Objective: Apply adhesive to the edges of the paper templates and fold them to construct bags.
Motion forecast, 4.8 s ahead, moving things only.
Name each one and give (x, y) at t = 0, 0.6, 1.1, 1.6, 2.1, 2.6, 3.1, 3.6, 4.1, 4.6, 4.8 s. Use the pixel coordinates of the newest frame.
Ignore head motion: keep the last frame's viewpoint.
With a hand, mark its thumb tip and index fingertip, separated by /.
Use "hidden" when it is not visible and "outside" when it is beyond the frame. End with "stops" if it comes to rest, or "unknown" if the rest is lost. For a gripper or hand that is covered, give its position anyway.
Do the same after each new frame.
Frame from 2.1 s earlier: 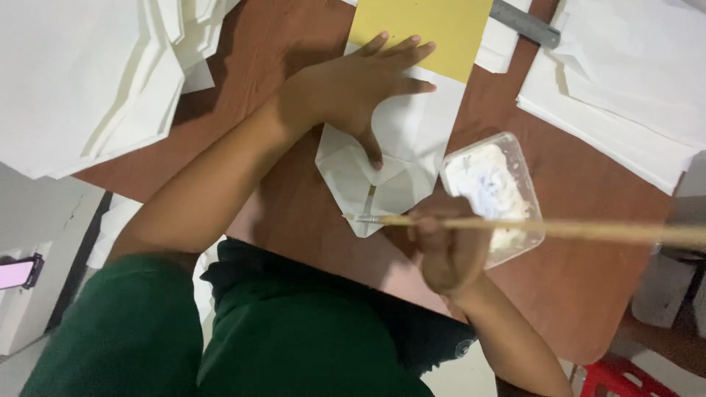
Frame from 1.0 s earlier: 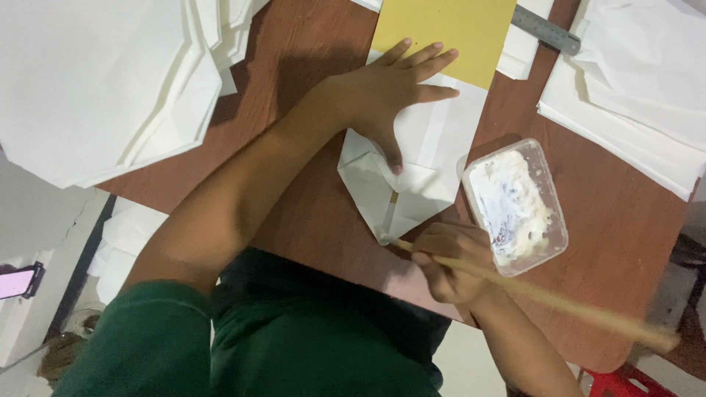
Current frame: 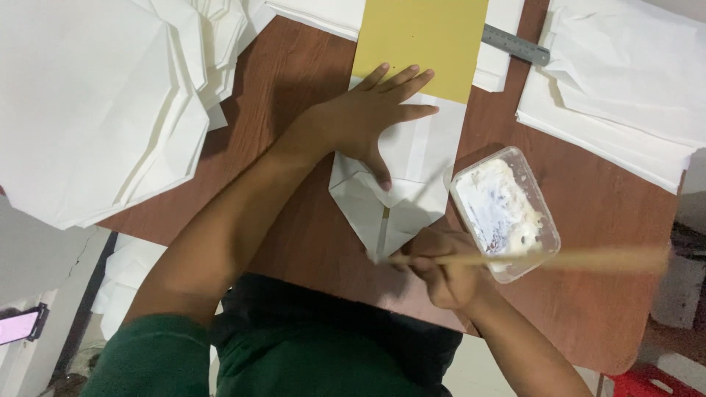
wooden glue brush: (518, 259) (540, 310) (550, 289) (558, 264) (556, 265) (545, 259) (543, 268) (543, 299) (544, 320) (544, 338) (545, 328)
yellow cardboard template: (419, 50) (415, 56) (415, 58) (412, 61) (413, 61) (411, 62) (410, 71) (411, 66) (412, 63) stops
right hand: (412, 258)/(408, 259) (457, 251)/(466, 258) (445, 241)/(449, 264) (452, 226)/(456, 246) (443, 233)/(440, 238) (440, 244)/(432, 242) (433, 263)/(434, 262) (432, 239)/(483, 253) (437, 241)/(448, 255) (451, 246)/(453, 265) (447, 237)/(448, 253)

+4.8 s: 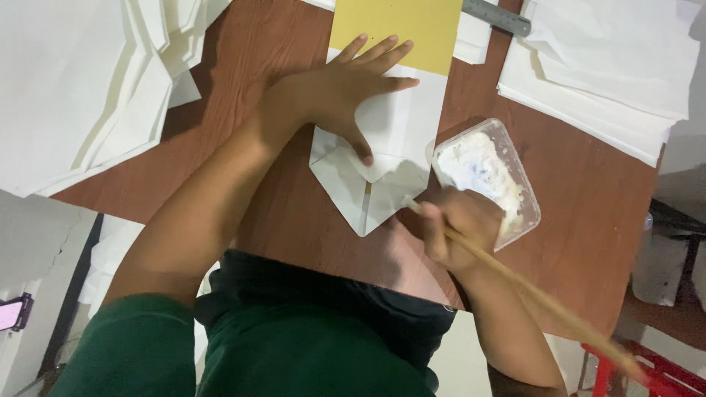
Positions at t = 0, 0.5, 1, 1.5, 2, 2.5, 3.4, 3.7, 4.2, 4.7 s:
wooden glue brush: (524, 289) (492, 223) (536, 223) (605, 236) (479, 203) (494, 204) stops
yellow cardboard template: (394, 31) (393, 30) (395, 18) (377, 34) stops
white paper bag: (381, 138) (381, 137) (379, 150) (385, 130) (385, 130) (385, 130) (370, 149) (363, 149) (362, 159) (361, 158)
left hand: (366, 168)/(417, 83) (368, 167)/(418, 85) (399, 107)/(430, 78) (480, 182)/(478, 171) (451, 139)/(463, 137) (460, 132)/(484, 108) (348, 243)/(358, 193) (347, 224)/(351, 192) (342, 218)/(348, 195) (344, 227)/(354, 210)
right hand: (429, 204)/(432, 223) (384, 207)/(393, 221) (461, 166)/(469, 172) (507, 193)/(523, 187) (526, 265)/(534, 260) (599, 302)/(591, 304) (366, 240)/(371, 237) (377, 231)/(388, 214) (368, 219)/(378, 230) (368, 221)/(389, 208)

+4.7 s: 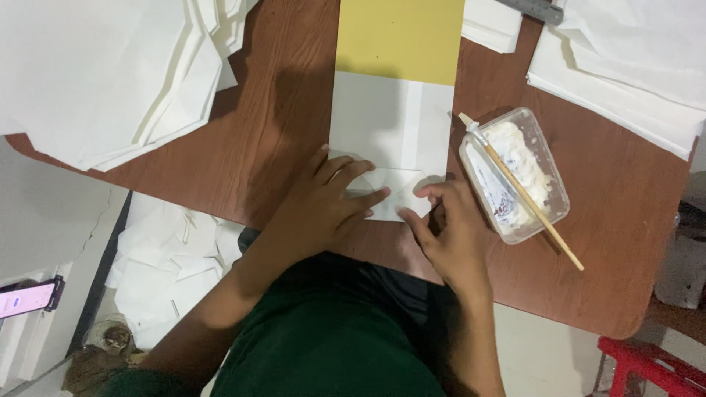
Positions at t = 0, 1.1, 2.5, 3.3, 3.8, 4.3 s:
yellow cardboard template: (398, 42) (398, 42) (375, 80) (103, 83) (401, 183) (422, 163)
white paper bag: (390, 148) (393, 148) (407, 291) (559, 220) (483, 173) (393, 119)
left hand: (374, 214)/(382, 199) (374, 210)/(382, 171) (286, 264)/(301, 201) outside (400, 171)/(354, 102) (311, 218)/(316, 209)
right hand: (397, 209)/(419, 196) (409, 194)/(419, 181) (410, 375)/(410, 376) (500, 276)/(499, 280) unknown

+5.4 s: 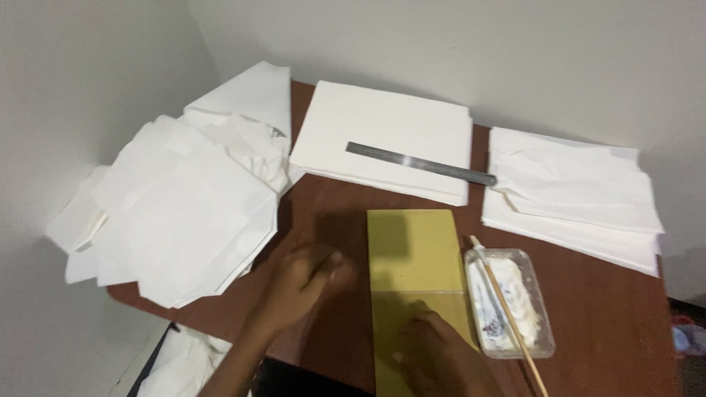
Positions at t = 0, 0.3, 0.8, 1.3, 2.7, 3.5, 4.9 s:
white paper sheet: hidden hidden (381, 130) (382, 129) (378, 133) (375, 130) (440, 314)
left hand: (336, 257)/(337, 272) (371, 189)/(372, 181) (348, 170)/(353, 161) (347, 171)/(357, 161) (360, 175)/(360, 173) (369, 174)/(362, 177) (388, 240)/(380, 230)
right hand: (395, 355)/(406, 326) (386, 227)/(391, 224) (365, 174)/(382, 166) (373, 184)/(382, 161) (371, 176)/(379, 166) (395, 146)/(390, 150) outside

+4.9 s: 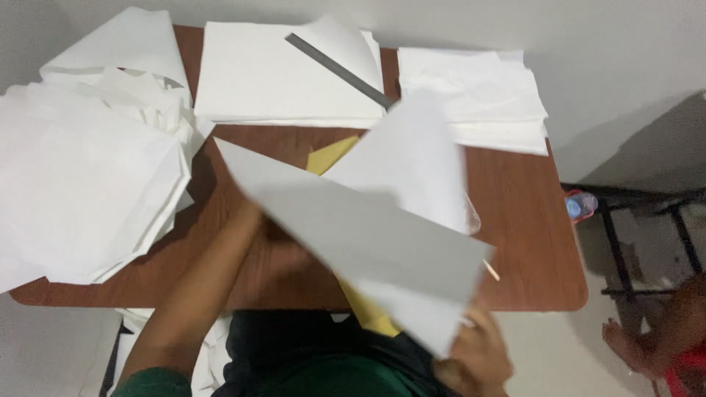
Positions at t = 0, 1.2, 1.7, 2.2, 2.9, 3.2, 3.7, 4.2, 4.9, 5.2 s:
yellow cardboard template: (359, 300) hidden hidden (303, 209) (401, 176) (357, 170) (351, 177) (347, 183) stops
white paper sheet: (375, 221) (328, 303) (367, 250) (412, 208) (327, 258) (316, 248) (312, 245) (310, 244) stops
right hand: (449, 346)/(447, 329) (372, 268)/(367, 238) (395, 230)/(420, 200) (415, 286)/(407, 261) (445, 227)/(445, 210) (412, 229)/(436, 198) (378, 275)/(375, 253) (375, 274)/(371, 245) stops

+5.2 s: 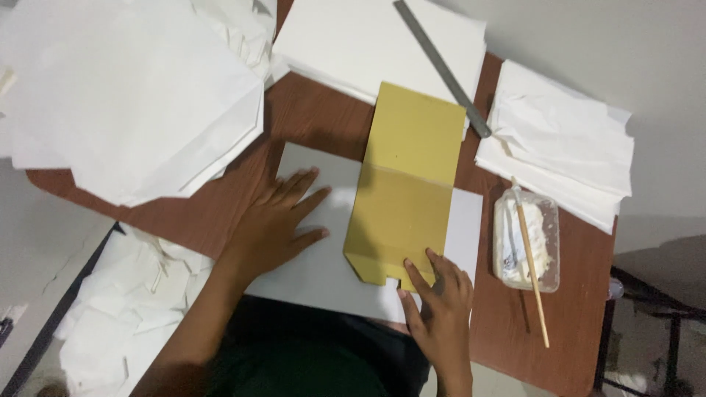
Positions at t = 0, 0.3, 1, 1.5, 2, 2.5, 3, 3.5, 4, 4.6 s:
yellow cardboard template: (406, 185) (405, 186) (408, 185) (408, 186) (404, 187) (411, 183) (412, 152) (419, 146) stops
white paper sheet: (342, 237) (342, 237) (340, 237) (339, 238) (338, 242) (387, 251) (399, 240) (409, 248) (405, 252) (408, 256)
left hand: (324, 232)/(327, 189) (324, 232)/(326, 188) (262, 283)/(245, 315) (260, 275)/(243, 312) (257, 281)/(231, 317) (385, 321)/(372, 323) (408, 308)/(411, 289) (398, 284)/(420, 238) (403, 262)/(415, 230) (402, 208)/(423, 194)
right hand: (403, 292)/(406, 265) (402, 292)/(405, 265) (404, 290)/(407, 265) (401, 295)/(407, 269) (401, 296)/(405, 267) (402, 296)/(412, 264) (397, 325)/(413, 264) (432, 299)/(424, 265) (441, 283)/(467, 259) (476, 248)/(470, 248)

